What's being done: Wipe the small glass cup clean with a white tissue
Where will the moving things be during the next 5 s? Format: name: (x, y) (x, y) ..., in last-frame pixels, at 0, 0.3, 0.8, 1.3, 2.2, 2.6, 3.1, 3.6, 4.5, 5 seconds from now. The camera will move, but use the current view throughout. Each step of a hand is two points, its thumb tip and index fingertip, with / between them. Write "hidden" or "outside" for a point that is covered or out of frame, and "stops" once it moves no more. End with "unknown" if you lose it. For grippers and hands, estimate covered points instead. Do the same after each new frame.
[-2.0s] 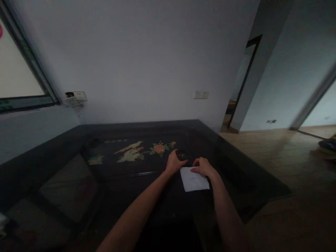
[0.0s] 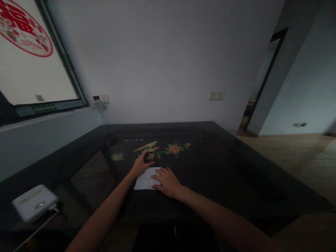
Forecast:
left hand: (153, 162)/(149, 151) (151, 158)/(148, 148) (187, 190)/(184, 194) (184, 188)/(182, 192) stops
right hand: (152, 187)/(151, 177) (156, 180)/(154, 172) (181, 165)/(183, 174) (177, 171)/(181, 178) stops

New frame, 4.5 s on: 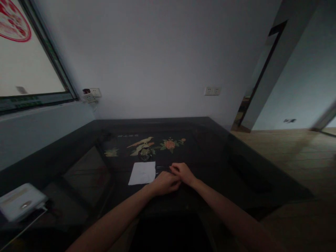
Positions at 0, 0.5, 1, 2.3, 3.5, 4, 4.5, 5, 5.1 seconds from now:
white tissue: (143, 173) (143, 173) (143, 173) (143, 173) (143, 173) (143, 173) (145, 174) (157, 173) (165, 172)
left hand: (178, 184)/(176, 186) (178, 184)/(176, 186) (178, 184)/(175, 186) (178, 184)/(176, 186) (176, 182)/(175, 185) (142, 149)/(140, 146) (147, 158)/(143, 149) (152, 159)/(147, 151) (154, 160)/(149, 151)
right hand: (170, 168)/(174, 174) (170, 167)/(175, 174) (170, 167)/(175, 174) (170, 168)/(174, 174) (170, 168)/(172, 174) (152, 167)/(156, 162) (152, 170)/(155, 165) (165, 168)/(165, 164) (173, 168)/(173, 164)

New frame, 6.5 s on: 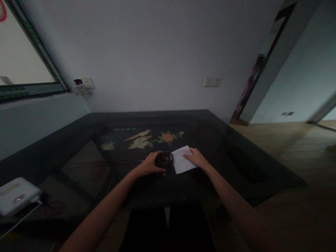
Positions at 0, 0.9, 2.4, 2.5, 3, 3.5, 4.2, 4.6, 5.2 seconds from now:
small clear glass cup: (164, 160) (162, 151) (160, 150) (160, 151) (160, 150) (159, 151) (163, 151) (161, 148) (159, 144)
white tissue: (183, 160) (182, 143) (167, 155) (166, 154) (165, 156) (167, 153) (167, 158) (164, 152) (163, 155)
left hand: (164, 171)/(164, 153) (167, 161)/(160, 143) (164, 160)/(158, 142) (164, 160)/(158, 142) (163, 160)/(159, 143) (163, 163)/(161, 143) (158, 154)/(162, 140) (155, 147)/(156, 136) (151, 144)/(159, 140)
right hand: (183, 155)/(182, 153) (185, 139)/(184, 137) (164, 166)/(160, 155) (166, 165)/(159, 156) (162, 168)/(157, 156) (169, 161)/(161, 159) (164, 162)/(158, 159) (161, 167)/(157, 153) (170, 161)/(160, 148)

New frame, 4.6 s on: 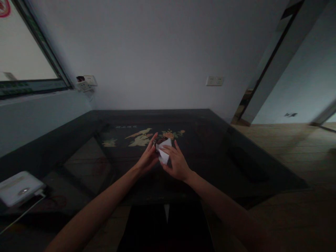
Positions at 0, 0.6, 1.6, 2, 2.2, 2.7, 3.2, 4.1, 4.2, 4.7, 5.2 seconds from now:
left hand: (156, 145)/(157, 134) (152, 142)/(160, 138) (156, 145)/(157, 136) (157, 147)/(158, 137) (158, 147)/(159, 137) (158, 147)/(157, 136) (156, 146)/(158, 137) (153, 144)/(158, 139) (155, 144)/(160, 141) (152, 143)/(156, 137) (157, 145)/(162, 144)
right hand: (161, 164)/(158, 150) (170, 159)/(161, 146) (170, 155)/(162, 151) (159, 158)/(158, 154) (161, 156)/(159, 154) (158, 157)/(157, 154) (161, 157)/(159, 155) (159, 157)/(157, 157) (161, 159)/(159, 159) (154, 158)/(154, 153) (162, 161)/(161, 161)

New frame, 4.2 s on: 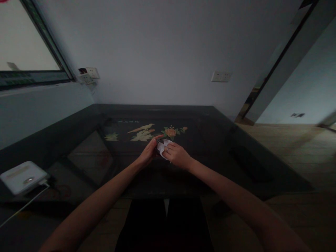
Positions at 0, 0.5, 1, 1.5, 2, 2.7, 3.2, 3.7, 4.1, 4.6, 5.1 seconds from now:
small clear glass cup: (163, 146) (160, 142) (163, 148) (166, 140) (161, 138) (164, 142) (162, 140) (164, 146) (166, 140) (165, 144) (166, 144)
white tissue: (164, 148) (162, 143) (164, 151) (166, 142) (161, 139) (164, 143) (162, 141) (165, 148) (166, 141) (166, 145) (166, 144)
left hand: (157, 140)/(163, 136) (155, 139)/(159, 132) (160, 141)/(165, 140) (159, 140)/(166, 140) (154, 139)/(160, 137) (156, 140)/(162, 139) (155, 138)/(161, 137) (159, 140)/(166, 144) (160, 140)/(166, 139) stops
right hand: (163, 154)/(161, 155) (156, 154)/(156, 149) (164, 157)/(163, 157) (164, 147)/(162, 146) (154, 147)/(155, 142) (161, 152)/(160, 149) (158, 151)/(157, 146) (166, 154)/(166, 155) (164, 148)/(162, 146) (164, 152)/(164, 151) (162, 155)/(162, 148)

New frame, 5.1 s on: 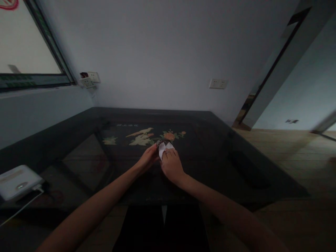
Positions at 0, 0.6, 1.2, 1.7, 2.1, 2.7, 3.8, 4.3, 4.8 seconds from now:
small clear glass cup: (164, 149) (161, 148) (160, 144) (162, 150) (164, 144) (163, 148) (161, 144) (162, 151) (163, 149)
right hand: (161, 160)/(160, 153) (163, 157)/(161, 155) (150, 158)/(154, 153) (163, 158)/(162, 158) (162, 152)/(162, 151) (159, 160)/(162, 154) (149, 157)/(155, 152) (170, 165)/(168, 157) (166, 157)/(165, 156)

